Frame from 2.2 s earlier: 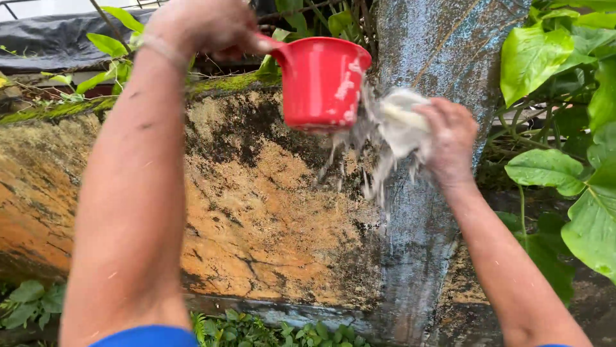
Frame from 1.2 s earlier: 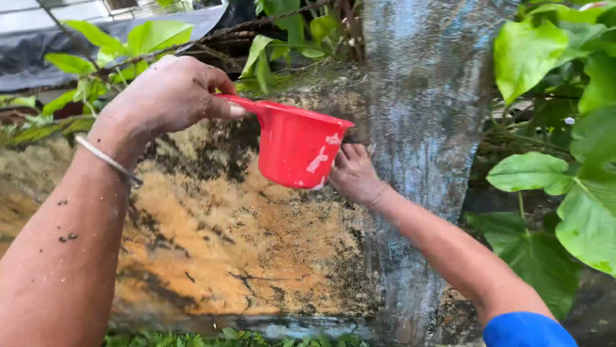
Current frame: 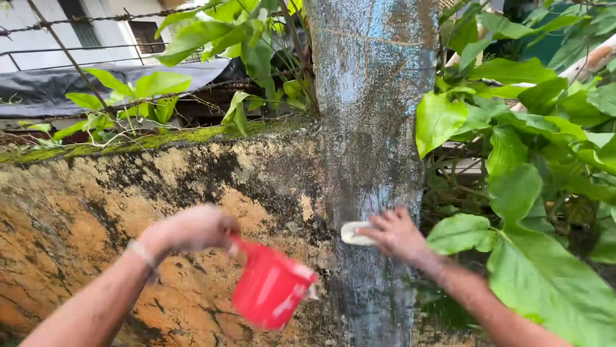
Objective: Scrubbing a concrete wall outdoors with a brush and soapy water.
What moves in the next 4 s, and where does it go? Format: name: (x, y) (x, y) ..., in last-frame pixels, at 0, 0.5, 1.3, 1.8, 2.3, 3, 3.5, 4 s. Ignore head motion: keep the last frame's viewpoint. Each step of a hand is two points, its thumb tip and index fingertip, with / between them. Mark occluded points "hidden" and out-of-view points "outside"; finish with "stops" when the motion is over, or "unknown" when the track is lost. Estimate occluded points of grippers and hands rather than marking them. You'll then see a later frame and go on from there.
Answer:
red plastic mug: (272, 287) (308, 86) (283, 307) (277, 321) outside outside outside outside
white scrub brush: (360, 233) (371, 155) (378, 205) (448, 228) (433, 204) (368, 321) hidden hidden
left hand: (238, 249)/(234, 238) (253, 52)/(231, 68) (237, 316)/(230, 296) (228, 331)/(225, 308) outside outside outside outside
right hand: (375, 240)/(357, 225) (390, 166)/(373, 137) (386, 223)/(383, 205) (433, 247)/(454, 235) (410, 219)/(444, 209) (382, 336)/(374, 313) unknown

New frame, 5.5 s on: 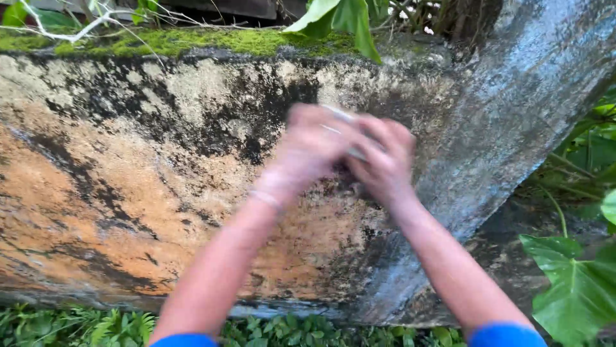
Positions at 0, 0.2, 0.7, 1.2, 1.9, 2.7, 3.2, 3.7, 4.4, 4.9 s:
white scrub brush: (345, 133) (276, 124) (281, 113) (385, 143) (336, 207) (388, 191) (493, 48) (515, 43) outside outside
left hand: (352, 138)/(363, 132) (294, 121)/(297, 102) (307, 118)/(321, 104) (391, 162)/(400, 147) (330, 216)/(337, 197) (378, 202)/(389, 188) (469, 69)/(493, 40) (498, 55)/(534, 20) outside outside
right hand: (349, 154)/(350, 139) (300, 134)/(293, 119) (319, 127)/(310, 117) (389, 166)/(395, 152) (348, 210)/(340, 204) (392, 209)/(387, 192) (482, 94)/(496, 71) (513, 70)/(535, 44) outside outside

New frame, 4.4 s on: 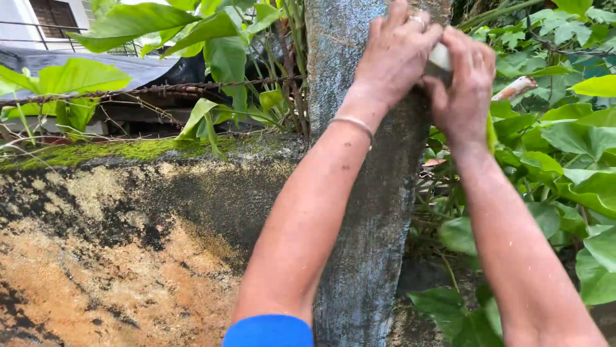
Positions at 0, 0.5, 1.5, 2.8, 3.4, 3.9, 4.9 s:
white scrub brush: (436, 55) (387, 30) (443, 122) (375, 233) (331, 260) (315, 228) (268, 235)
left hand: (425, 60)/(435, 32) (375, 37)/(383, 16) (434, 132)/(446, 115) unknown
right hand: (425, 84)/(444, 48) (386, 63)/(395, 19) (427, 148)/(452, 119) (380, 245)/(381, 231) (345, 269)/(343, 265) (326, 248)/(320, 240) (290, 255)/(275, 238)

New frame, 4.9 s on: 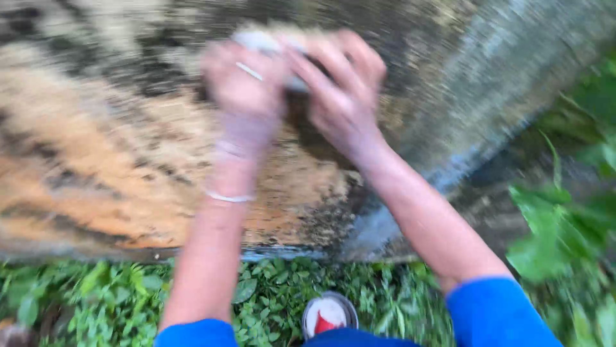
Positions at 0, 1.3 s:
white scrub brush: (277, 56) (389, 45)
left hand: (276, 74)/(284, 65) (411, 77)/(423, 62)
right hand: (314, 90)/(293, 61) (388, 78)/(398, 58)

